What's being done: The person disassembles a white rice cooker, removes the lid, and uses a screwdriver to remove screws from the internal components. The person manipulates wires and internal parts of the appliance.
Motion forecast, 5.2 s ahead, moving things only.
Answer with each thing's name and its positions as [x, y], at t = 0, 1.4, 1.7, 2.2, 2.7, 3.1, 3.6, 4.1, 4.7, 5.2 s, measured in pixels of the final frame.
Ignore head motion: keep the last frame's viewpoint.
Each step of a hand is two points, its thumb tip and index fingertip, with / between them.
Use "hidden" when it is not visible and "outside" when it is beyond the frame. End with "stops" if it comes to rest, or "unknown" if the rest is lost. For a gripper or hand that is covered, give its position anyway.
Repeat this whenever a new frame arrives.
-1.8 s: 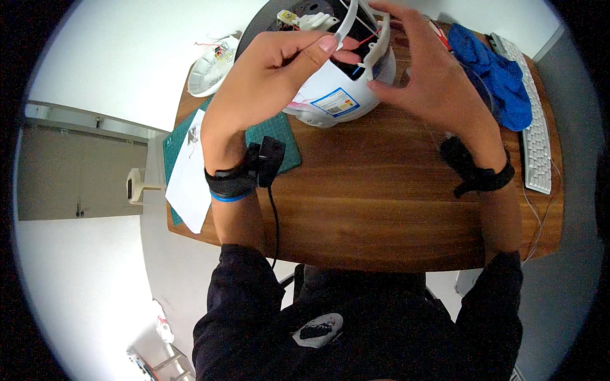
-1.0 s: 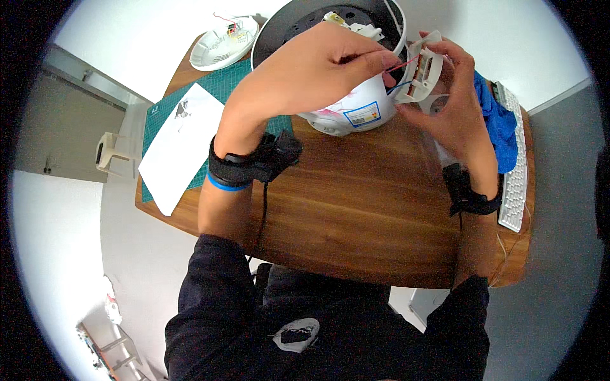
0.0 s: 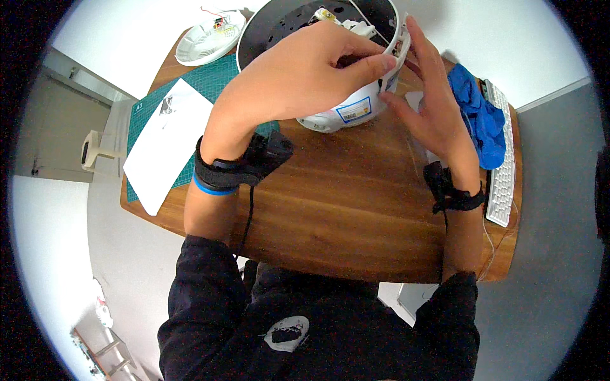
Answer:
white rice cooker body: [329, 62] [359, 43] [369, 50] [376, 55] [377, 57] [382, 59] [386, 64] [379, 62] [383, 62] [391, 58]
white control panel with switch lever: [396, 55] [410, 101] [408, 108] [403, 112] [395, 111] [393, 113] [387, 118] [381, 116] [389, 107] [388, 101]
left hand: [387, 69]/[380, 62] [379, 112]/[388, 97] [373, 113]/[387, 102] [366, 106]/[382, 98] [375, 109]/[375, 90] [377, 110]/[375, 89] [364, 118]/[367, 90] [358, 124]/[362, 101] [364, 105]/[375, 91] [363, 89]/[371, 75]
right hand: [383, 93]/[410, 19] [418, 105]/[417, 69] [427, 114]/[427, 94] [423, 117]/[420, 97] [414, 116]/[413, 94] [427, 111]/[415, 96] [409, 129]/[415, 102] [400, 126]/[405, 102] [404, 114]/[406, 96] [416, 110]/[410, 95]

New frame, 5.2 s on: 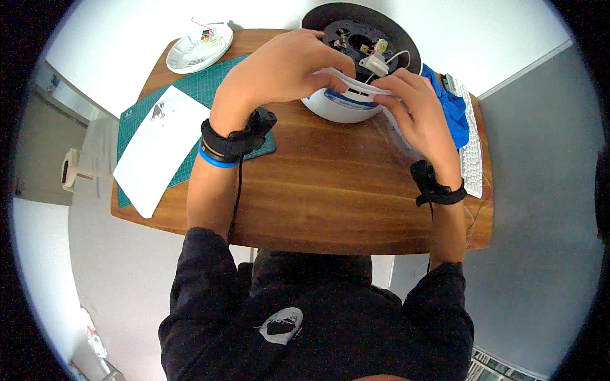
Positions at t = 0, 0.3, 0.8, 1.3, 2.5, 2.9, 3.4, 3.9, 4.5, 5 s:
white rice cooker body: [358, 59] [359, 62] [360, 72] [355, 69] [359, 74] [360, 75] [350, 78] stops
white control panel with switch lever: [358, 92] [359, 89] [338, 97] [352, 109] [365, 121] [363, 121] [355, 118] [351, 127] [346, 136] [347, 135]
left hand: [338, 84]/[344, 73] [338, 80]/[347, 74] [323, 83]/[332, 74] [335, 108]/[338, 93] [343, 119]/[358, 100] [345, 116]/[350, 97] [329, 109]/[340, 100] [321, 120]/[338, 110] [330, 140]/[351, 86] [331, 144]/[340, 111]
right hand: [381, 97]/[376, 87] [379, 91]/[375, 79] [396, 65]/[396, 39] [371, 86]/[368, 55] [375, 109]/[369, 87] [377, 114]/[371, 102] [363, 125]/[350, 80] [363, 130]/[359, 83] [359, 146]/[349, 98] [360, 151]/[370, 127]

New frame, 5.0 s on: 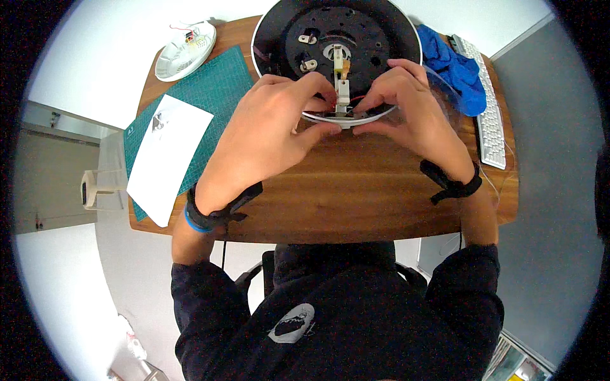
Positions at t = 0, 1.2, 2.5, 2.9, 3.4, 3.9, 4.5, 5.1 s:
white rice cooker body: [337, 53] [325, 25] [321, 46] [318, 45] [315, 45] [311, 44] [308, 46] [307, 49]
white control panel with switch lever: [343, 114] [347, 65] [349, 84] [350, 81] [351, 78] [352, 74] [357, 71] [359, 70]
small metal screw: hidden [432, 115] [390, 84] [368, 73] [368, 79] hidden hidden [375, 76]
left hand: [327, 128]/[329, 90] [338, 74]/[337, 49] [329, 100]/[334, 74] [333, 99]/[331, 72] [339, 95]/[333, 66] [347, 89]/[338, 65] [336, 76]/[331, 69] [351, 90]/[337, 68]
right hand: [362, 129]/[368, 102] [435, 120]/[435, 110] [398, 88]/[393, 76] [378, 75]/[372, 64] [379, 77]/[373, 72] [370, 77]/[373, 73] [375, 77]/[375, 73] [379, 77]/[381, 73]

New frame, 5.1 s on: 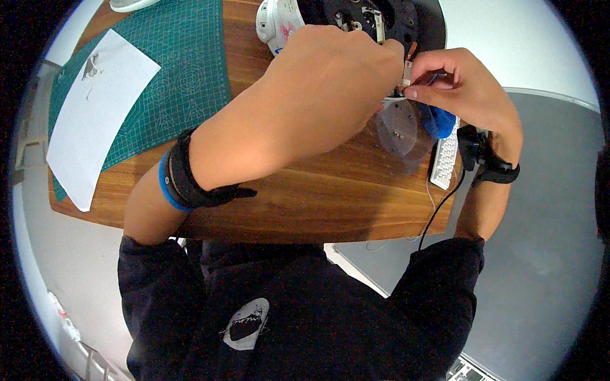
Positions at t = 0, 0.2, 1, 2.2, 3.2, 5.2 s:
white rice cooker body: [353, 23] [354, 24] [351, 27] [350, 29] [351, 30] [370, 24]
white control panel with switch lever: [402, 84] [404, 83] [403, 84] [404, 83] [405, 85] [385, 88]
left hand: [377, 97]/[379, 67] [375, 97]/[379, 66] [374, 91]/[380, 66] [371, 84]/[376, 70] [374, 83]/[378, 71] [374, 101]/[370, 68]
right hand: [408, 96]/[410, 91] [409, 98]/[407, 90] [405, 90]/[411, 87] [411, 95]/[411, 84] [411, 95]/[412, 84] [400, 106]/[406, 95]

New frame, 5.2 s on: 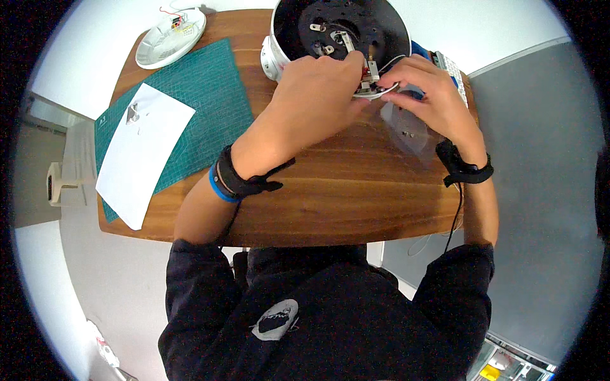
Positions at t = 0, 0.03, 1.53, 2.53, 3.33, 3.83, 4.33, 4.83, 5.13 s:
white control panel with switch lever: [368, 86] [367, 86] [360, 81] [357, 78] [361, 82] [368, 83] stops
stars-and-stripes screwdriver: hidden hidden hidden [413, 60] [396, 51] [423, 41] [463, 31] [445, 54] [426, 55]
left hand: [363, 99]/[351, 74] [364, 99]/[351, 74] [359, 83]/[344, 70] [362, 85]/[344, 76] [359, 87]/[344, 78] [363, 87]/[350, 77] [364, 88]/[349, 77] [361, 87]/[346, 79] [369, 89]/[350, 74]
right hand: [386, 97]/[388, 86] [386, 98]/[387, 87] [380, 81]/[387, 77] [412, 130]/[415, 117] [382, 56]/[388, 56] [375, 59]/[377, 58] [452, 39]/[445, 24] [406, 67]/[426, 40] [383, 71]/[403, 40]

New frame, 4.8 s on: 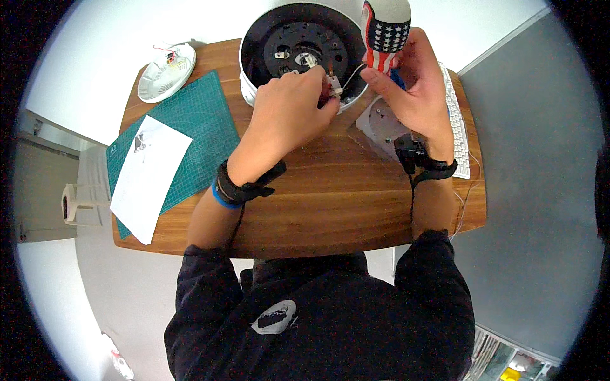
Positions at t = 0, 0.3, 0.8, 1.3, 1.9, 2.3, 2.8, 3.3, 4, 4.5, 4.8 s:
white control panel with switch lever: [334, 91] [336, 92] [335, 91] [335, 92] [335, 90] [337, 91] [337, 85] [332, 81] stops
stars-and-stripes screwdriver: [381, 52] [359, 59] [361, 59] [367, 65] [370, 67] [386, 80] [372, 89] [371, 132] [382, 151] [380, 139] [390, 121]
right hand: [365, 72]/[380, 41] [342, 81]/[357, 46] [336, 82]/[356, 45] [343, 84]/[360, 49] [346, 87]/[357, 46] [364, 93]/[367, 55] [363, 85]/[363, 24] [380, 89]/[380, 56] [374, 109]/[375, 83] [375, 106]/[387, 70] [374, 86]/[386, 58]

